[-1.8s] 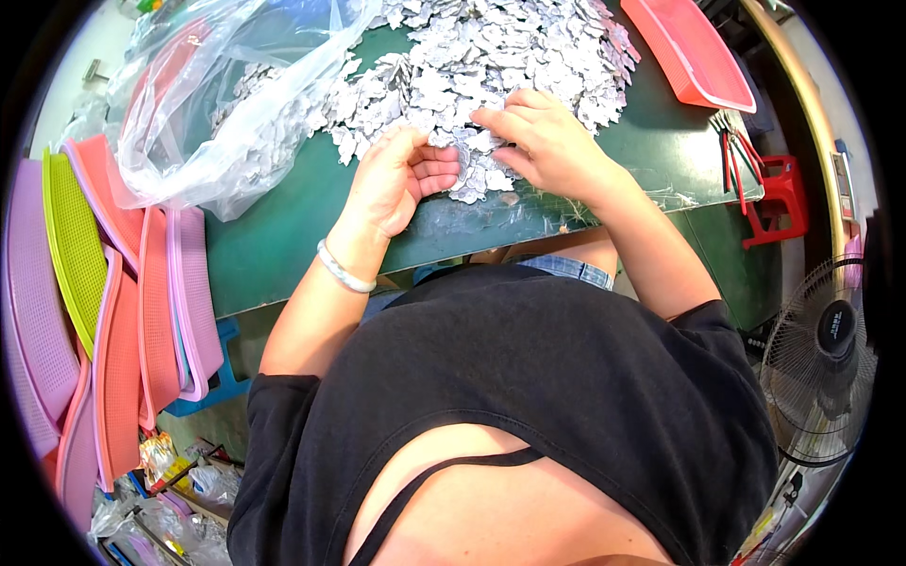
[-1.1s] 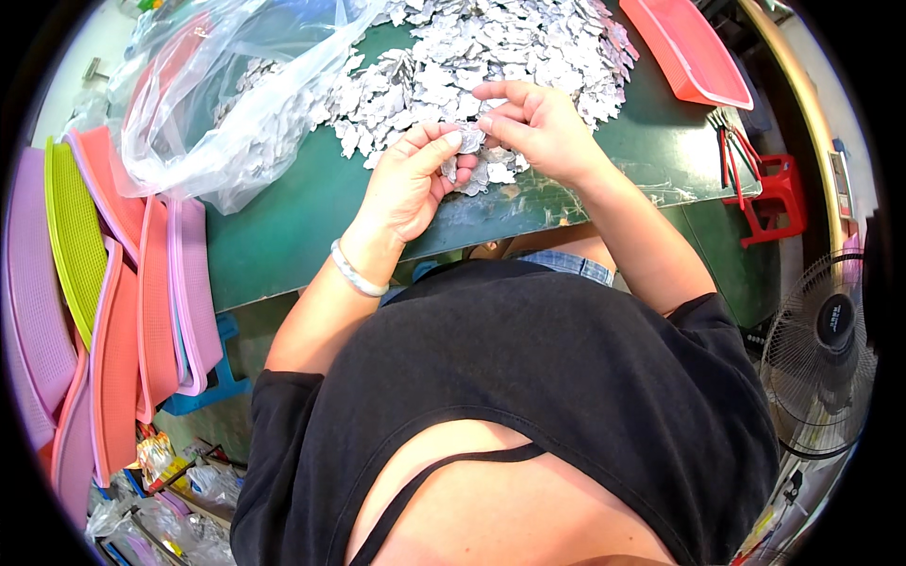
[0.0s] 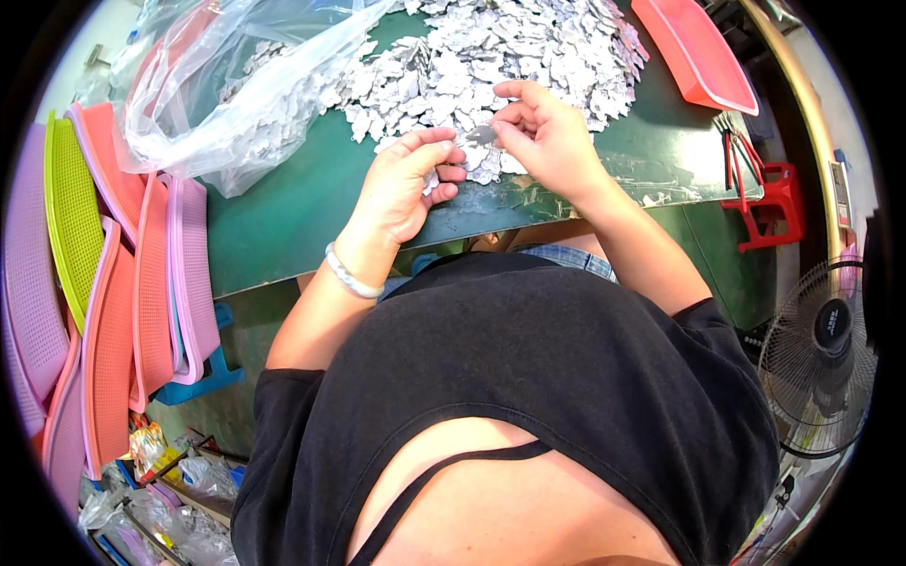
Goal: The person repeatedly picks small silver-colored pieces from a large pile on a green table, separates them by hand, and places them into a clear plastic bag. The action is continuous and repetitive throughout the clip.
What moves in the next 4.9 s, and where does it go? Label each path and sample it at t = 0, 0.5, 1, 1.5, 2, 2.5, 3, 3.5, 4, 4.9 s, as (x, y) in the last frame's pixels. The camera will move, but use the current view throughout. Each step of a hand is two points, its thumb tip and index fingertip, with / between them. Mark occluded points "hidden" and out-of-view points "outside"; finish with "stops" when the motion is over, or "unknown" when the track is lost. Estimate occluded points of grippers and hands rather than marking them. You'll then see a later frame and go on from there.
handful of small silver pieces: (430, 178) (432, 168) (412, 181) (428, 188) (424, 188) (433, 189) (420, 188) (439, 201) (441, 200) (460, 200)
left hand: (447, 143)/(452, 136) (435, 141)/(437, 140) (421, 151)/(425, 146) (448, 154)/(447, 153) (433, 156)/(434, 150) (450, 157)/(453, 151) (422, 159)/(421, 152) (457, 164)/(456, 165) (450, 162)/(455, 159) (478, 169)/(478, 165)
right hand: (499, 128)/(497, 92) (511, 151)/(496, 117) (486, 160)/(463, 127) (479, 150)/(465, 116) (506, 170)/(478, 124) (501, 143)/(494, 109) (495, 180)/(466, 137) (500, 157)/(485, 117) (521, 174)/(499, 133) (508, 164)/(498, 116)

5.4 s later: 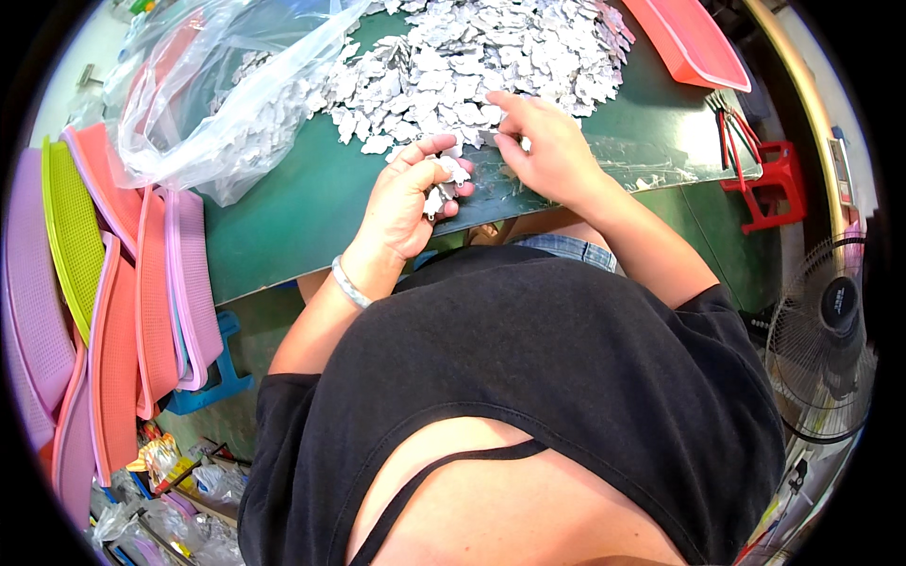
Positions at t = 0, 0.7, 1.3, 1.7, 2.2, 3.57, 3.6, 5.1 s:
handful of small silver pieces: (443, 188) (447, 190) (444, 191) (444, 184) (442, 180) (457, 179) (462, 180) (470, 176)
left hand: (447, 163)/(451, 148) (454, 161)/(454, 155) (446, 154)/(446, 149) (455, 138)/(455, 142) (438, 153)/(440, 142) (472, 148)/(466, 141) (475, 147)/(469, 142) (471, 144)/(467, 135)
right hand: (502, 138)/(491, 96) (502, 128)/(477, 91) (502, 110)/(483, 76) (483, 118)/(472, 76) (486, 122)/(467, 81) (503, 137)/(486, 102) (503, 138)/(485, 103) (511, 146)/(502, 109)

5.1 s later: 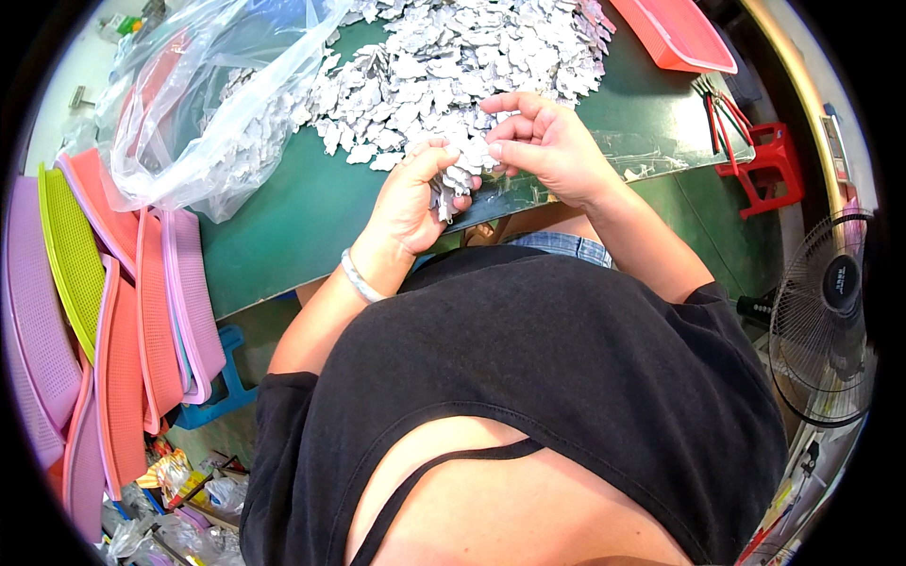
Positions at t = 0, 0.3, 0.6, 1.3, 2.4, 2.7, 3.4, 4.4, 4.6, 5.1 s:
handful of small silver pieces: (454, 180) (451, 187) (272, 93) hidden hidden hidden hidden hidden hidden hidden
handful of small silver pieces: hidden hidden hidden hidden (472, 161) (475, 173) (474, 165) (452, 188) stops
left hand: (453, 148)/(450, 139) (454, 149)/(455, 147) (261, 45)/(258, 39) (428, 120)/(426, 115) (466, 147)/(479, 144) (473, 153)/(483, 142) (461, 135)/(483, 139) (461, 157)/(463, 150) (463, 159)/(467, 150) (469, 155)/(471, 148)
right hand: (492, 147)/(481, 111) (487, 153)/(472, 121) (547, 106)/(544, 80) (538, 125)/(528, 79) (500, 129)/(506, 85) (519, 125)/(517, 83) (530, 158)/(518, 116) (512, 150)/(488, 110) (513, 150)/(486, 109) (505, 135)/(482, 100)

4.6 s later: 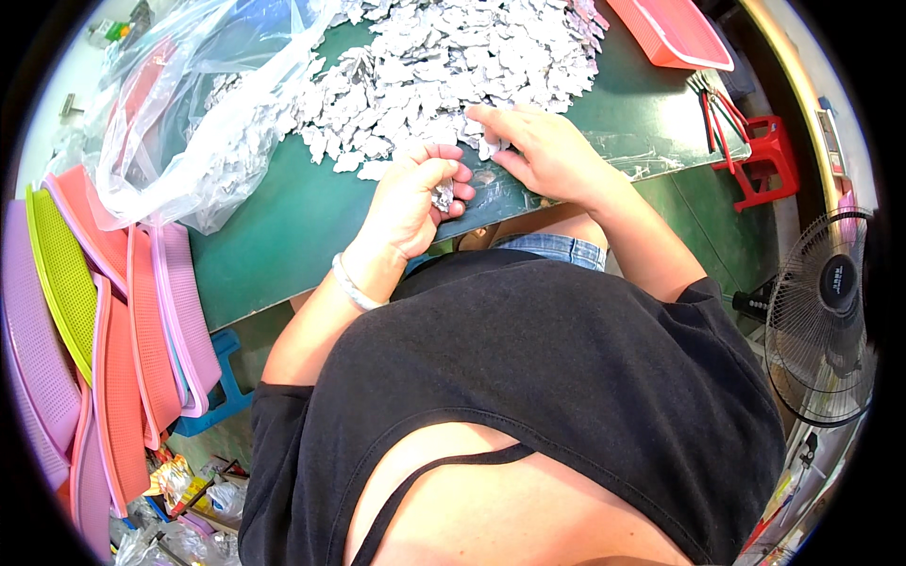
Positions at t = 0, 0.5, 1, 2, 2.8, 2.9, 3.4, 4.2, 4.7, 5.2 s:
handful of small silver pieces: (443, 195) (446, 196) (452, 184) (438, 197) (446, 195) (445, 196) (442, 191) (417, 205) (419, 206) (401, 215)
left hand: (453, 165)/(457, 155) (459, 160)/(461, 152) (454, 153)/(455, 157) (442, 163)/(443, 159) (456, 155)/(451, 157) (452, 158)/(448, 159) (447, 162)/(444, 151) (416, 168)/(419, 162) (419, 158)/(422, 160) (397, 182)/(393, 175)
right hand: (504, 153)/(476, 112) (496, 139)/(472, 103) (510, 161)/(481, 127) (510, 152)/(478, 114) (475, 137)/(458, 97) (476, 137)/(463, 93) (484, 141)/(468, 101) (451, 147)/(441, 100) (451, 158)/(434, 117) (460, 176)/(424, 142)

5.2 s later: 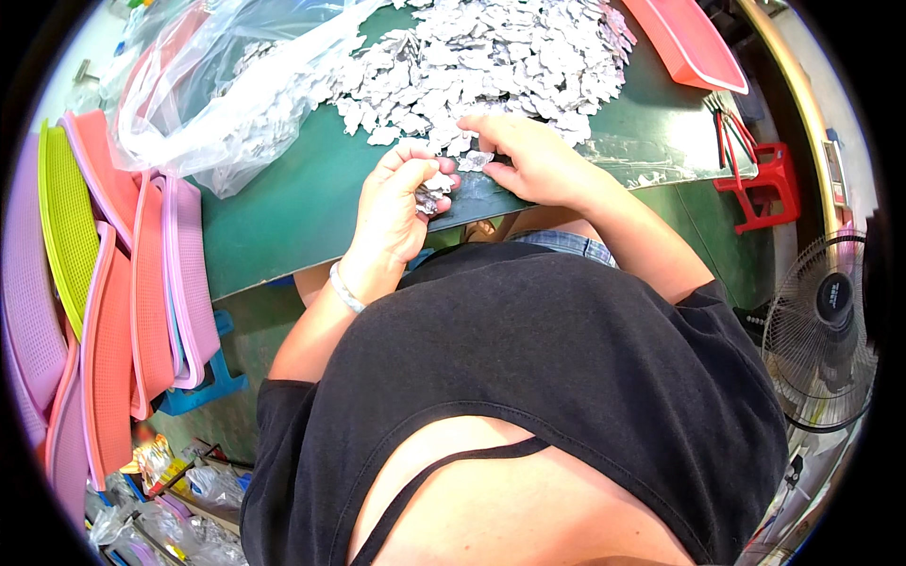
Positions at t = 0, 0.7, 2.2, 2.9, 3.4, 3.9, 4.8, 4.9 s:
handful of small silver pieces: (432, 192) (420, 195) (412, 178) hidden hidden hidden hidden hidden
left hand: (432, 160)/(428, 153) (421, 163)/(419, 159) (411, 149)/(408, 143) (313, 9)/outside (323, 27)/(316, 28) (368, 43)/(358, 36) (392, 97)/(370, 73) (388, 100)/(377, 83)
right hand: (491, 163)/(462, 125) (463, 134)/(432, 106) (422, 142)/(405, 109) (476, 45)/(460, 16) (422, 65)/(409, 29) (423, 68)/(408, 30) (483, 91)/(455, 49) (487, 94)/(455, 55)

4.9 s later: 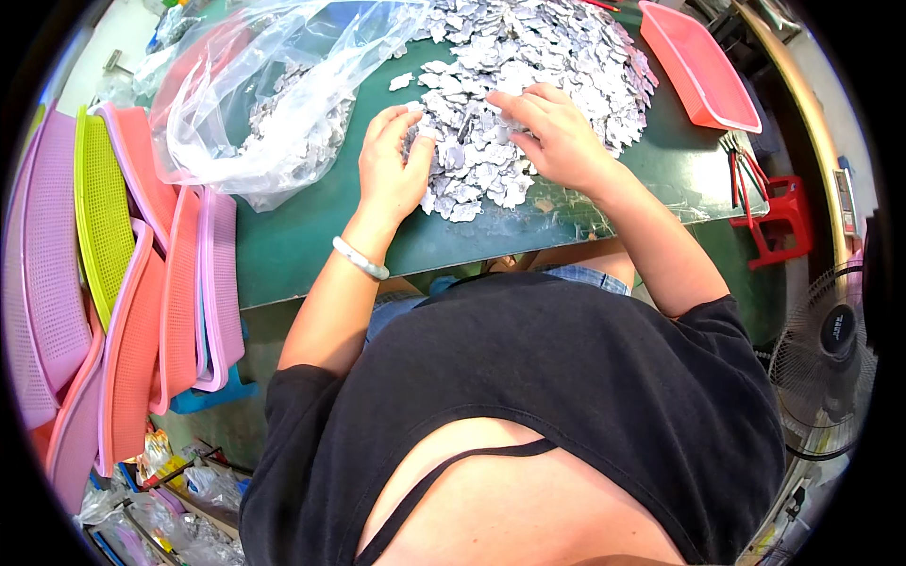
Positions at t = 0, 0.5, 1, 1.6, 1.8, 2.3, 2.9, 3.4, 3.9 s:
handful of small silver pieces: hidden hidden (461, 173) (467, 191) (460, 200) (462, 189) (460, 204) (458, 198) (444, 213)
left hand: (427, 135)/(417, 118) (447, 162)/(461, 159) (455, 180)/(457, 157) (467, 175)/(465, 171) (463, 175)/(463, 174) (457, 183)/(458, 169) (461, 177)/(466, 170) (459, 175)/(459, 176) (448, 190)/(453, 188)
right hand: (519, 137)/(493, 98) (509, 138)/(475, 108) (511, 175)/(487, 137) (501, 161)/(490, 125) (518, 146)/(515, 100) (517, 147)/(508, 107) (517, 134)/(512, 98) (501, 138)/(483, 105) (495, 49)/(477, 35)

